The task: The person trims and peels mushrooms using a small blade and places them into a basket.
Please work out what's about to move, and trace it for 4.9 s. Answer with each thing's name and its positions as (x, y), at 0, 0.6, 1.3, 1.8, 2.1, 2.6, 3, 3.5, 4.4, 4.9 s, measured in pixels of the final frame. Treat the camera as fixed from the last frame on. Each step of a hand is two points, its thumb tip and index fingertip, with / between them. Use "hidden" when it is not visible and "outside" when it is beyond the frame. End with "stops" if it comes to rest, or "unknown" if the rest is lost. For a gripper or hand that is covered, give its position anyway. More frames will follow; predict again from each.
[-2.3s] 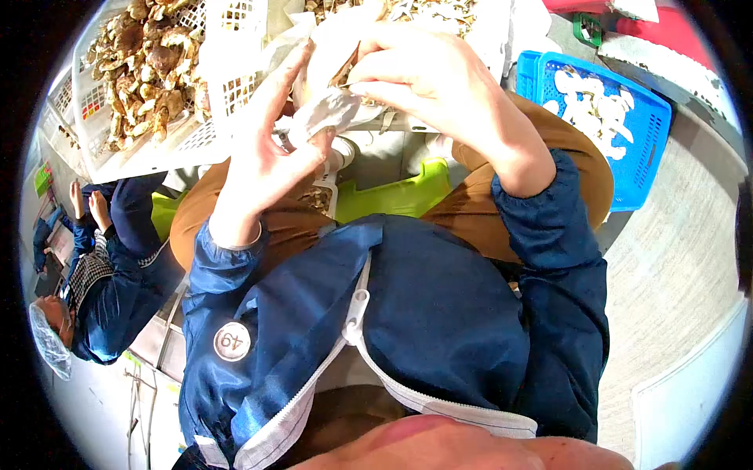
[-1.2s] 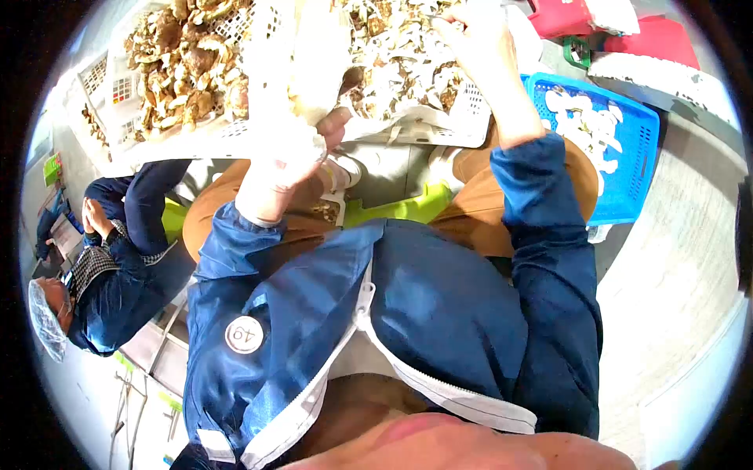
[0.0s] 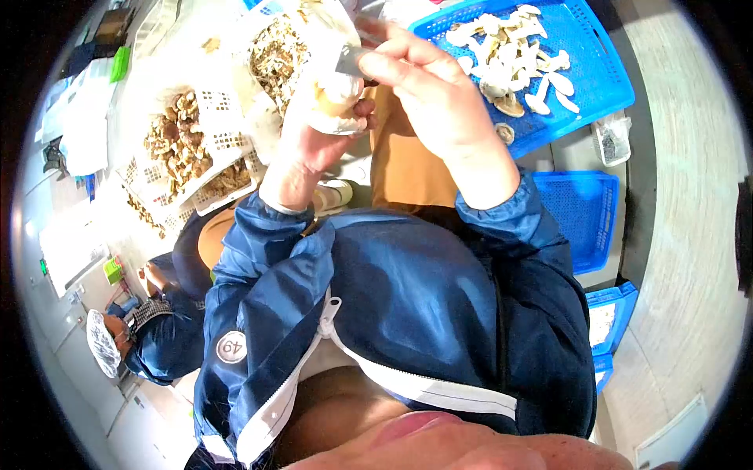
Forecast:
peeled white mushroom with thick stem: (338, 92) (566, 32) (570, 53) stops
long-stemmed mushroom with brown skin: hidden hidden hidden hidden (189, 165) (184, 96) (214, 80) (222, 90) (228, 90) (228, 95)
small metal blade: (351, 60) hidden hidden (208, 34) (205, 110) (199, 59) (222, 54) (217, 74) (222, 79) (232, 72)
left hand: (312, 72)/(352, 72) (256, 102)/(278, 93) (179, 192)/(182, 188) (191, 160)/(186, 167) (180, 161)/(175, 164) (176, 105)/(185, 97) (209, 90)/(213, 80) (230, 95)/(222, 84) (230, 100)/(219, 84) (237, 101)/(232, 82)
right hand: (370, 65)/(360, 69) (599, 38)/(589, 28) (609, 40)/(602, 41) (208, 33)/(216, 29) (205, 109)/(211, 107) (200, 57)/(208, 53) (224, 53)/(229, 49) (221, 72)/(221, 68) (227, 77)/(228, 72) (235, 68)/(239, 66)

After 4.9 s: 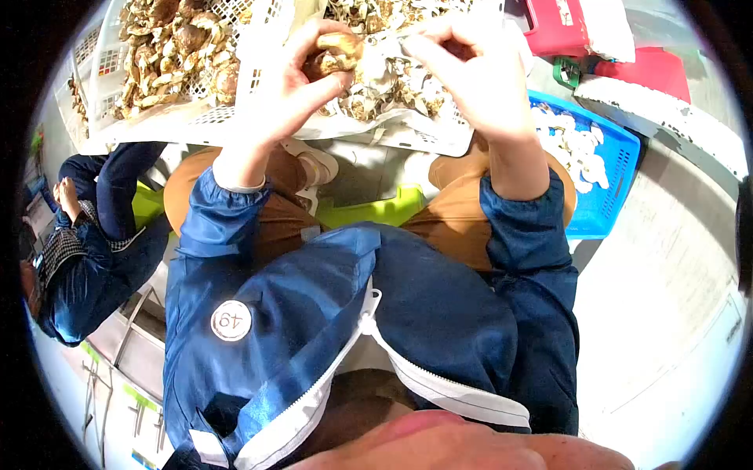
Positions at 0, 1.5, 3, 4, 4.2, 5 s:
long-stemmed mushroom with brown skin: (334, 55) (353, 62) (361, 87) (343, 87) (347, 87) (348, 83)
small metal blade: (394, 47) (382, 45) (428, 23) (392, 58) (384, 67) hidden
left hand: (346, 79)/(352, 39) (375, 72)/(368, 50) (352, 79)/(384, 62) (336, 83)/(388, 62) (338, 81)/(377, 70) (336, 75)/(380, 81)
right hand: (409, 49)/(411, 48) (391, 55)/(397, 50) (436, 29)/(439, 33) (434, 40)/(442, 47) (395, 73)/(408, 74) (426, 44)/(430, 45)

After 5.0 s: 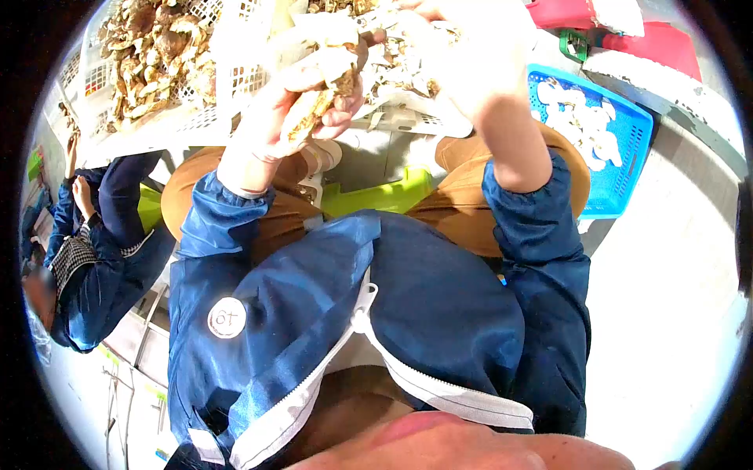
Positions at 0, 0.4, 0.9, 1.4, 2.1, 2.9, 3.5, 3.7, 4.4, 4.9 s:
small metal blade: hidden hidden hidden (341, 45) (348, 52) (358, 49) (375, 26) (381, 18) (369, 51) (361, 57)
left hand: (309, 68)/(360, 68) (340, 75)/(367, 70) (294, 51)/(359, 42) (304, 48)/(346, 38) (296, 46)/(341, 47) (320, 62)/(345, 35) (319, 65)/(351, 42) (301, 47)/(345, 51) (321, 55)/(350, 52) (299, 45)/(335, 47)
right hand: (405, 23)/(410, 23) (376, 61)/(382, 59) (397, 22)/(410, 25) (354, 55)/(354, 37) (362, 56)/(377, 55) (377, 52)/(386, 51) (401, 22)/(398, 23) (399, 24)/(408, 24) (379, 58)/(379, 45) (390, 52)/(404, 51)

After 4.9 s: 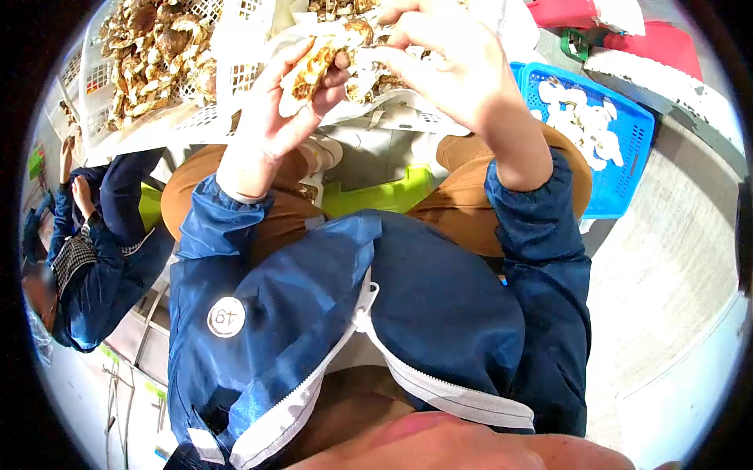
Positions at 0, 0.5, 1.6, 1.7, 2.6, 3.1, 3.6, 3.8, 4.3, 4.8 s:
long-stemmed mushroom with brown skin: (319, 63) (314, 68) (317, 80) (314, 78) (321, 65) (325, 73) (323, 85) (317, 83) (326, 56) (337, 53)
small metal blade: (360, 54) (365, 43) (362, 54) (360, 55) (386, 30) (358, 56) (380, 41) (389, 35) (363, 62) (364, 44)
left hand: (299, 43)/(335, 45) (298, 48)/(329, 59) (307, 58)/(329, 56) (307, 59)/(329, 59) (287, 52)/(334, 43) (313, 62)/(365, 69) (311, 66)/(361, 90) (298, 60)/(329, 83) (306, 72)/(314, 54) (320, 77)/(328, 60)
right hand: (390, 49)/(403, 49) (389, 49)/(383, 33) (376, 67)/(376, 53) (379, 67)/(379, 53) (408, 31)/(425, 40) (374, 57)/(375, 52) (417, 25)/(416, 25) (410, 32)/(421, 32) (381, 69)/(381, 49) (372, 56)/(371, 39)

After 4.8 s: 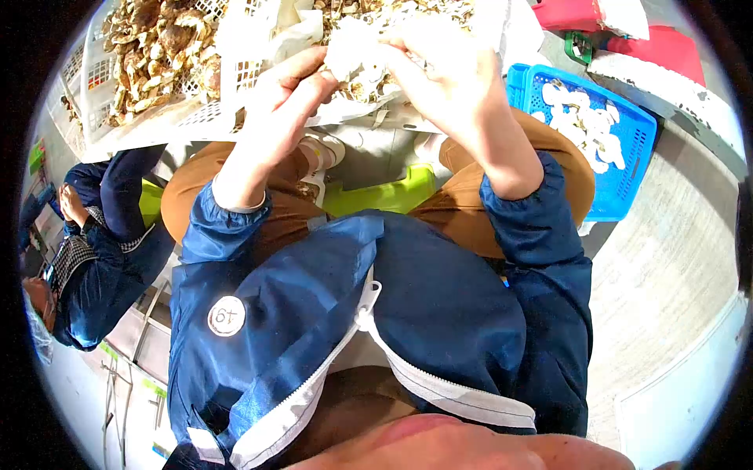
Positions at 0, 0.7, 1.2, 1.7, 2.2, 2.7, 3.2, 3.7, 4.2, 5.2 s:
long-stemmed mushroom with brown skin: (346, 52) (351, 52) (336, 44) (337, 42) (321, 47) (341, 48) (346, 48) (342, 51) (352, 54) (347, 60)
small metal blade: (375, 43) (383, 43) (420, 11) (373, 52) (356, 53) (353, 55) (350, 58) (400, 25) (365, 55) (348, 70)
left hand: (328, 76)/(336, 58) (330, 81)/(341, 56) (309, 48)/(329, 30) (344, 81)/(354, 53) (277, 51)/(322, 11) (324, 74)/(342, 23) (334, 82)/(336, 23) (290, 69)/(339, 43) (337, 70)/(351, 36) (365, 97)/(340, 30)
right hand: (383, 56)/(383, 39) (396, 53)/(405, 48) (441, 17)/(457, 29) (393, 57)/(401, 51) (371, 67)/(381, 60) (362, 64)/(365, 53) (363, 64)/(369, 56) (420, 20)/(425, 20) (375, 61)/(381, 53) (369, 67)/(373, 58)

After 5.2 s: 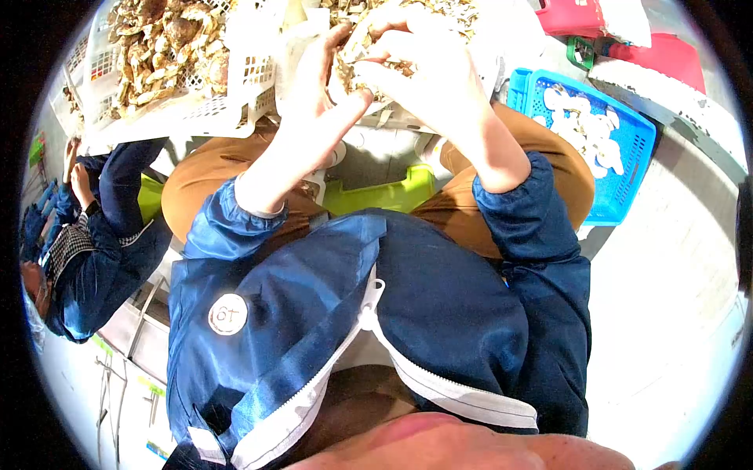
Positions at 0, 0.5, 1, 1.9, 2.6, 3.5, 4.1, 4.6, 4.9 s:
long-stemmed mushroom with brown skin: (352, 56) (356, 46) (355, 47) (353, 56) (360, 58) (354, 59) (359, 61) (364, 68) (370, 72)
small metal blade: (353, 66) (368, 47) (383, 30) (366, 56) hidden (367, 64) (375, 36) (379, 48) (385, 32)
left hand: (368, 93)/(346, 27) (357, 82)/(350, 37) (355, 85)/(350, 36) (336, 53)/(350, 21) (345, 60)/(357, 27) (333, 52)/(355, 35) (340, 58)/(358, 36) (353, 67)/(361, 30) (356, 69)/(367, 37)
right hand: (373, 64)/(378, 56) outside (399, 32)/(406, 30) (386, 60)/(389, 59) (430, 13)/(440, 15) (384, 70)/(398, 67) (391, 45)/(403, 37) (399, 48)/(407, 46) (400, 35)/(400, 28)

